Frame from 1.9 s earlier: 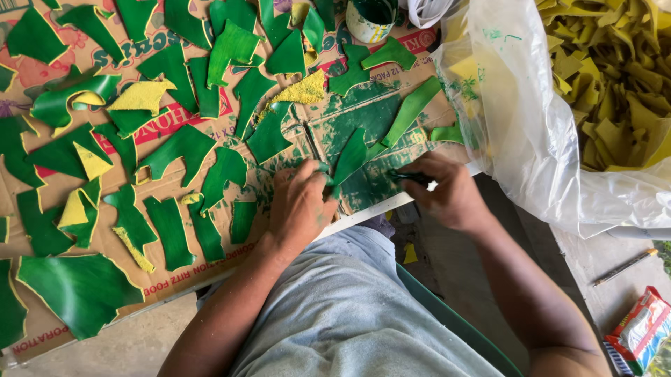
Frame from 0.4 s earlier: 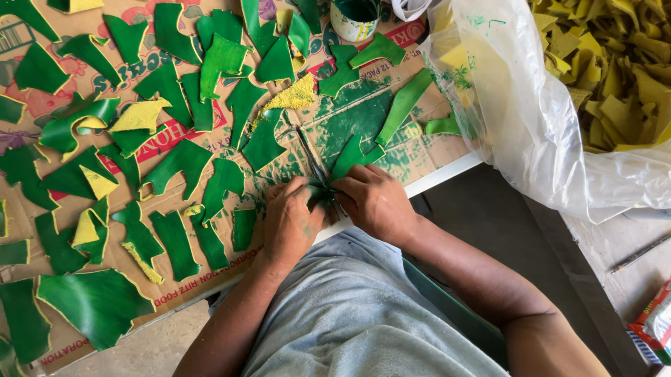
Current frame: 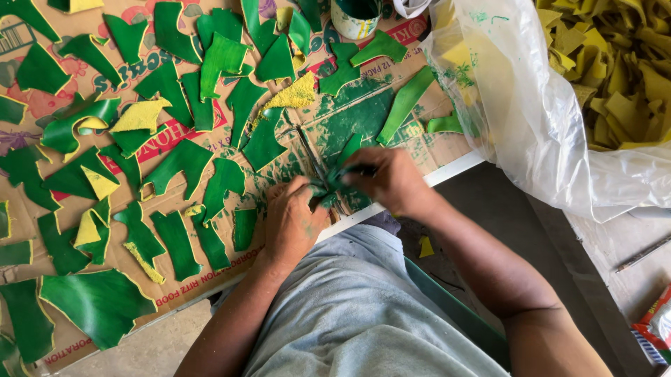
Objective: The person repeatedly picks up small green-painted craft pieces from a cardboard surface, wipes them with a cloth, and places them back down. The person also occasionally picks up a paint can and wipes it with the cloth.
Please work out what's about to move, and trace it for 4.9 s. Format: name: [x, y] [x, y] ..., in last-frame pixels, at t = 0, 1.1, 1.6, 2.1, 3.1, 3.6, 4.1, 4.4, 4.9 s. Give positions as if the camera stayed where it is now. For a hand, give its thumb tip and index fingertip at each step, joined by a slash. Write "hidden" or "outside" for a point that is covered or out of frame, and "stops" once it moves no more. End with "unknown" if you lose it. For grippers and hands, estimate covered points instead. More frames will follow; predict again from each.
small green-stained wiping cloth: [341, 177] [370, 160] [411, 124] [381, 143] [377, 169] [418, 171] [446, 102] [407, 104] outside
tapered green piece with forked end: [349, 153] [346, 165] [345, 162] [291, 171] [273, 197] stops
curved green piece with narrow tail: [380, 47] [380, 47] [380, 47] [380, 47] [380, 47] [380, 47] [388, 46] [359, 73] [365, 149]
left hand: [326, 202]/[322, 196] [328, 201]/[321, 196] [322, 202]/[313, 197] [241, 191]/[248, 183] [267, 261]/[244, 252] [338, 99]/[334, 85] [361, 75]/[356, 67] [345, 110]/[331, 96] [345, 194]/[337, 183]
right hand: [351, 183]/[350, 174] [368, 168]/[368, 157] [422, 134]/[428, 126] [390, 146]/[390, 139] [387, 168]/[386, 163] [425, 173]/[422, 166] [451, 106]/[446, 97] [409, 105]/[405, 95] outside

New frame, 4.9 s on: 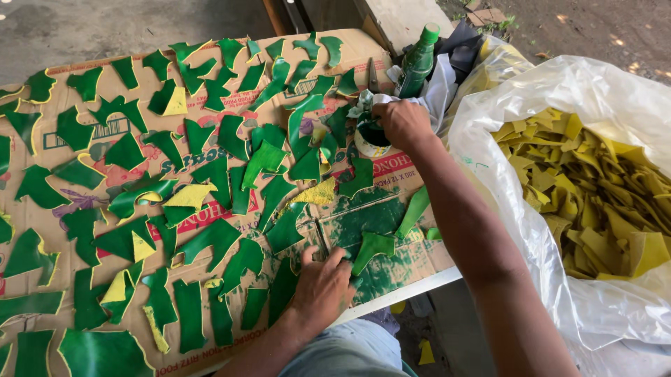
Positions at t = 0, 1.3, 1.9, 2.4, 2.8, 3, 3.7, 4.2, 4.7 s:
small green-stained wiping cloth: [375, 118] [389, 235] [386, 231] [363, 255] [367, 273] [418, 229] [380, 241] [392, 217] [369, 259]
curved green piece with narrow tail: [373, 247] [372, 236] [373, 244] [381, 236] [383, 244] [382, 236] [369, 254] [373, 243] [365, 244]
left hand: [351, 286]/[345, 274] [349, 285]/[349, 269] [352, 291]/[355, 267] [350, 291]/[347, 267] [340, 284]/[338, 263] [344, 289]/[348, 266] [348, 293]/[355, 270] [346, 295]/[351, 273] [339, 299]/[345, 286]
right hand: [383, 118]/[376, 115] [391, 242]/[389, 231] [386, 230]/[385, 223] [371, 271]/[364, 260] [378, 282]/[372, 272] [417, 239]/[418, 228] [382, 245]/[380, 237] [395, 223]/[393, 216] [370, 265]/[370, 256]

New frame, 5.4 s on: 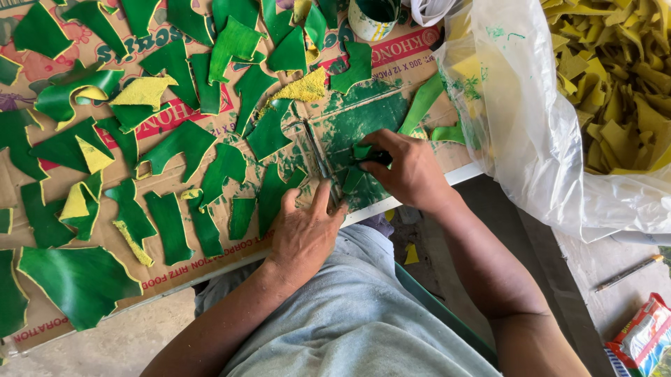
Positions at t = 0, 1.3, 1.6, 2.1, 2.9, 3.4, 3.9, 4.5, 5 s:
small green-stained wiping cloth: [367, 155] [344, 181] [369, 165] [344, 189] [403, 149] [384, 154] [351, 190] [388, 117] [370, 173]
curved green piece with narrow tail: [354, 176] [362, 154] [362, 156] [369, 155] [377, 159] [366, 163] [366, 160] [365, 162] [361, 157]
left hand: [329, 220]/[344, 201] [329, 219]/[340, 206] [331, 220]/[343, 199] [331, 217]/[344, 199] [379, 198]/[371, 178] [354, 172]/[352, 150] [332, 226]/[337, 212] [333, 226]/[341, 207] [337, 203]/[331, 187]
right hand: [360, 168]/[362, 143] [358, 182]/[351, 171] [376, 173]/[373, 163] [367, 199]/[357, 187] [414, 154]/[410, 145] [393, 167]/[393, 153] [360, 201]/[350, 184] [397, 126]/[394, 114] [375, 181]/[372, 169]

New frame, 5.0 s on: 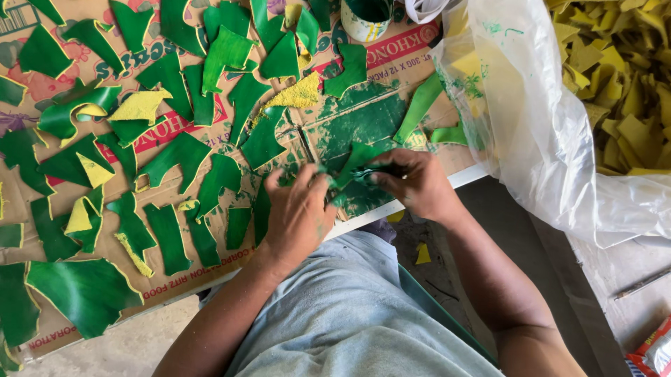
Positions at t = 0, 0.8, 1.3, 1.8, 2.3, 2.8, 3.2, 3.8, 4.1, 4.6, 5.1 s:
small green-stained wiping cloth: [369, 173] [354, 152] [423, 111] [337, 159] [336, 157] [415, 129] [417, 132] [426, 189] [421, 190] [409, 197] outside
curved green piece with narrow tail: [360, 157] [339, 164] [365, 144] [329, 162] [330, 161] [362, 149] [337, 138] [331, 136] [321, 128] stops
boot-shaped notched green piece: [349, 71] [349, 71] [349, 71] [349, 71] [349, 71] [349, 71] [349, 71] [349, 71] [370, 59] [375, 78] [365, 151]
left hand: [336, 204]/[330, 188] [321, 176]/[315, 134] [319, 178]/[317, 151] [316, 179]/[313, 137] [316, 179]/[310, 135] [332, 181]/[327, 150] [326, 158]/[313, 147] [337, 96]/[333, 89] [353, 100]/[342, 79] [340, 132]/[330, 87] [358, 198]/[343, 175]
right hand: [375, 181]/[372, 169] [355, 160]/[356, 134] [430, 118]/[439, 93] [339, 169]/[339, 150] [341, 167]/[342, 139] [426, 135]/[442, 107] [425, 143]/[440, 118] [436, 195]/[429, 181] [427, 198]/[421, 185] [415, 198]/[410, 188] [409, 0]/outside

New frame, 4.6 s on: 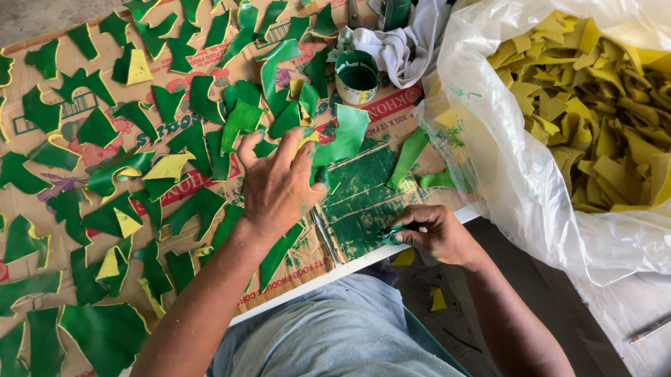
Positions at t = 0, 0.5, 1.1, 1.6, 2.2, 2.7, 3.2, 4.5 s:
small green-stained wiping cloth: [392, 236] [371, 65] [348, 63] [354, 199] [364, 159] [334, 217] [354, 228] [340, 203]
boot-shaped notched green piece: [345, 136] [352, 196] [342, 203] [346, 197] [346, 199] [345, 188] [343, 198] [335, 216]
left hand: [322, 180]/[310, 145] [345, 238]/[332, 218] [321, 233]/[322, 217] [321, 233]/[323, 217] [319, 230]/[317, 221] stops
right hand: [398, 237]/[393, 227] [374, 76]/[377, 53] [352, 63]/[349, 63] [357, 206]/[353, 193] [361, 165]/[360, 156] [338, 222]/[337, 213] [359, 237]/[353, 225] [347, 195]/[345, 187]

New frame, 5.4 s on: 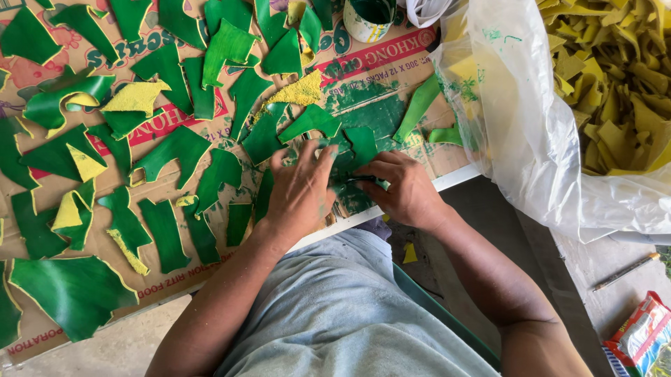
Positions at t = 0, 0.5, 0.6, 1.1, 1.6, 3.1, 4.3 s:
small green-stained wiping cloth: [356, 179] [390, 112] [375, 130] [422, 105] [410, 144] [368, 131] [360, 148]
boot-shaped notched green piece: [359, 149] [356, 156] [358, 153] [360, 152] [366, 168] outside [116, 56]
left hand: [328, 189]/[333, 145] [328, 186]/[334, 136] [328, 186]/[332, 135] [341, 194]/[337, 161] [357, 208]/[342, 183] [16, 129]/outside [112, 66]/[96, 48]
right hand: [362, 185]/[360, 172] [389, 118]/[390, 107] [379, 139]/[378, 127] [423, 114]/[427, 102] [417, 155]/[421, 144] [374, 137]/[373, 127] [362, 153]/[361, 143]

